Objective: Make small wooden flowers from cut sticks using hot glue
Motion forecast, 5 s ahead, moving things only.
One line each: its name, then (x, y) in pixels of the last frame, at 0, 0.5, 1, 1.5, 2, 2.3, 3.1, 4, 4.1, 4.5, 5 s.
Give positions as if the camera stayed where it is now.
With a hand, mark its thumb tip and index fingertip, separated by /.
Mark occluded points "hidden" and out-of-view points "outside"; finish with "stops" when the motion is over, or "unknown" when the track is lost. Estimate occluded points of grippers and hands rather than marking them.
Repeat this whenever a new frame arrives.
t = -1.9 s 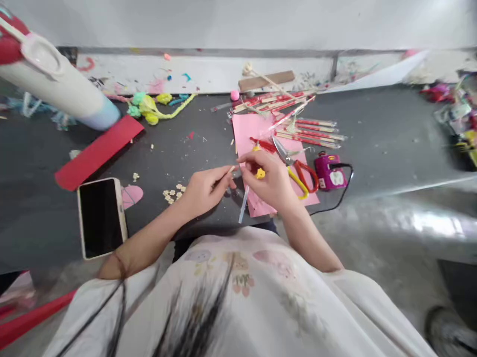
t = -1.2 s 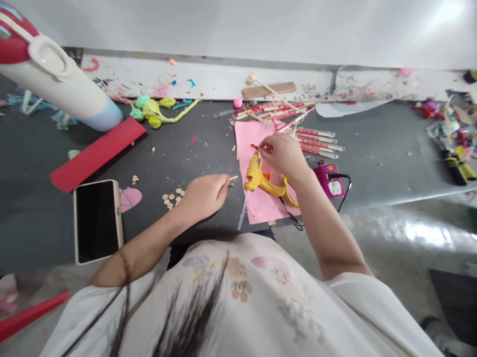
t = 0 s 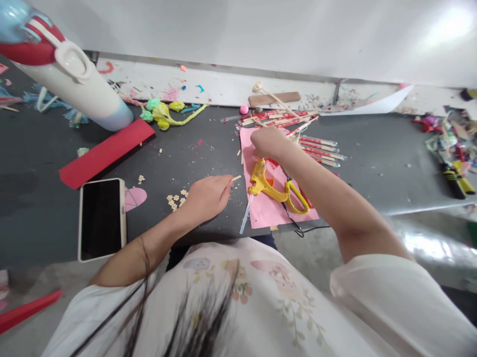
thin wooden stick: (236, 178) (234, 177) (224, 171) (215, 179) (214, 183) (211, 182) (214, 171) (207, 162) (207, 162) (208, 160) (215, 163)
tiny cut wooden piece: hidden hidden (244, 165) (238, 177) (236, 184) (235, 182) (228, 182) hidden hidden hidden hidden
left hand: (230, 184)/(231, 184) (229, 183)/(229, 188) (227, 175)/(226, 182) (231, 182)/(232, 176) (234, 182)/(234, 182) (235, 183)/(233, 182) (231, 172)/(228, 176) (211, 155)/(220, 165) (210, 155)/(220, 166) (211, 158)/(221, 167) (219, 163)/(226, 172)
right hand: (260, 151)/(257, 149) (258, 141)/(258, 141) (246, 168)/(245, 165) (238, 182)/(247, 171) (237, 186)/(246, 175) (238, 186)/(238, 183) (247, 179)/(245, 181) (285, 158)/(239, 154) (292, 159)/(241, 150) (290, 170)/(239, 159) (272, 167)/(249, 167)

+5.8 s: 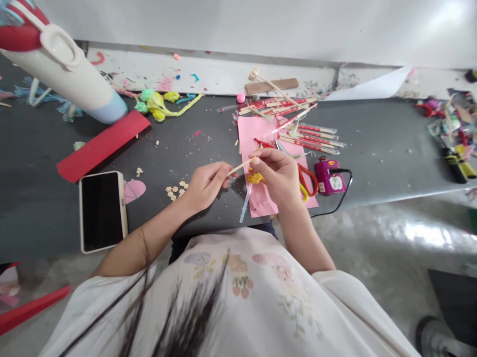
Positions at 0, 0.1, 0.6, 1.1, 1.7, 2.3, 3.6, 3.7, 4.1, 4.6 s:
thin wooden stick: (239, 168) (241, 169) (224, 178) (183, 202) (159, 207) (169, 201) (176, 209) (176, 207) (179, 208) (186, 206)
left hand: (229, 167)/(236, 179) (234, 170)/(232, 180) (223, 176)/(226, 182) (185, 208)/(183, 218) (161, 216)/(163, 230) (167, 211)/(175, 216) (180, 211)/(190, 207) (180, 210)/(190, 207) (181, 212)/(189, 209) (185, 215)/(192, 219)
right hand: (249, 159)/(250, 156) (253, 160)/(252, 156) (228, 177)/(223, 175) (187, 197)/(184, 192) (165, 201)/(168, 197) (169, 201)/(174, 196) (178, 203)/(182, 205) (179, 202)/(184, 204) (182, 204)/(188, 207) (188, 201)/(192, 204)

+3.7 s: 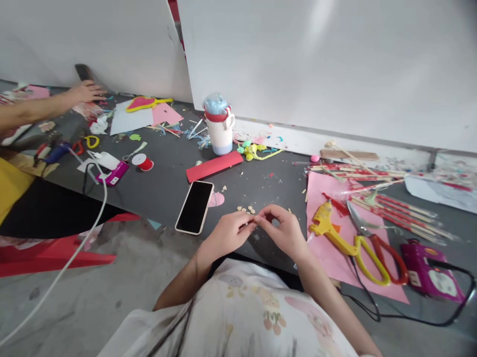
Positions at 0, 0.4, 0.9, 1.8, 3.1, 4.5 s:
thin wooden stick: (252, 220) (253, 222) (258, 223) (265, 225) (272, 220) (264, 209)
left hand: (255, 223)/(259, 225) (254, 225)/(259, 226) (257, 229)/(257, 236) (265, 231)/(266, 239) (268, 225)/(265, 224) (258, 213)/(258, 209)
right hand: (257, 217)/(258, 220) (258, 219)/(259, 224) (263, 219)/(263, 223) (271, 222)/(269, 226) (283, 220)/(280, 213) (311, 192)/(308, 192)

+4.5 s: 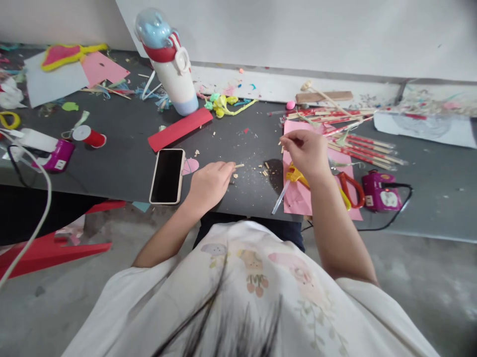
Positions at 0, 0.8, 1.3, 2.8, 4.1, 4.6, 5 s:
thin wooden stick: (238, 166) (242, 162) (246, 167) (247, 173) (233, 160) (228, 167) (226, 169)
left hand: (231, 171)/(232, 168) (251, 167)/(250, 172) (264, 174)/(258, 178) (267, 176)/(263, 180) (248, 163)/(247, 164) (241, 169)/(241, 170) (240, 170)/(239, 172)
right hand: (283, 140)/(280, 141) (266, 157)/(264, 154) (274, 156)/(269, 154) (271, 165)/(270, 170) (280, 155)/(280, 160) (274, 144)/(272, 147) (279, 135)/(279, 142)

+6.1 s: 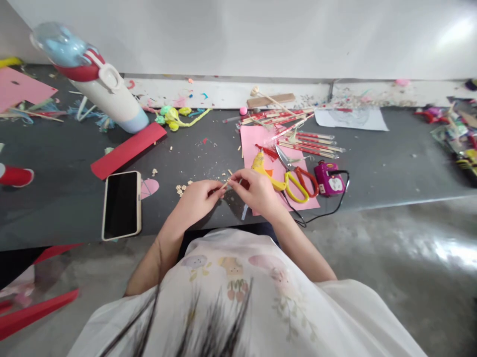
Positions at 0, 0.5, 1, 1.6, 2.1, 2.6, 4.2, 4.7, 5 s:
thin wooden stick: (226, 183) (232, 180) (241, 179) (241, 178) (244, 175) (242, 171) (226, 171) (227, 173) (224, 170)
scissors with red and yellow handles: (294, 175) (294, 175) (301, 170) (315, 166) (312, 171) (295, 177) (262, 191) (259, 196) (258, 194)
left hand: (227, 189)/(228, 195) (233, 185)/(230, 196) (242, 186)/(239, 194) (243, 184)/(240, 190) (247, 182)/(244, 187) (246, 179)/(245, 182) (225, 177)/(225, 184) (224, 178)/(223, 188) (222, 175)/(222, 184)
right hand: (231, 183)/(230, 184) (296, 184)/(301, 175) (296, 183)/(301, 181) (301, 179)/(306, 175) (287, 187)/(293, 177) (267, 193)/(272, 185) (252, 210)/(256, 203) (251, 218)/(250, 210) (251, 216)/(251, 214)

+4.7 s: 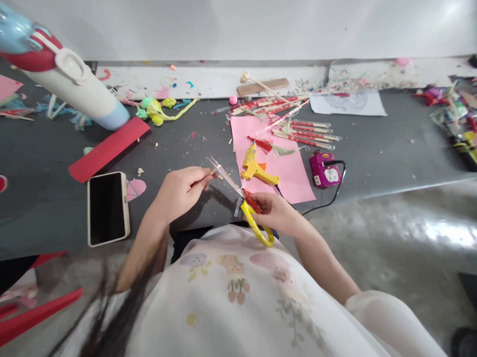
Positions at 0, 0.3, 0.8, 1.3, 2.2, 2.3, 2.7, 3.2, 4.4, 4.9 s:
thin wooden stick: (215, 171) (211, 168) (209, 173) (210, 176) (213, 165) (217, 158) (211, 139) (201, 143) (200, 136) (162, 117)
scissors with red and yellow handles: (244, 198) (242, 197) (242, 198) (242, 199) (243, 191) (245, 186) (240, 175) (233, 177) (229, 176) (209, 162)
left hand: (211, 177)/(211, 187) (209, 174)/(210, 182) (204, 178)/(203, 190) (205, 182)/(206, 194) (205, 172)/(208, 161) (209, 176)/(208, 166) (250, 232)/(248, 170) (241, 238)/(240, 167) (237, 233)/(235, 167) (222, 232)/(222, 162)
right hand: (243, 217)/(242, 208) (242, 215)/(243, 212) (240, 217)/(243, 210) (240, 219)/(243, 209) (243, 210)/(254, 209) (243, 203)/(252, 205) (236, 194)/(239, 190) (229, 199)/(239, 196) (234, 208)/(225, 183) (300, 164)/(243, 162)

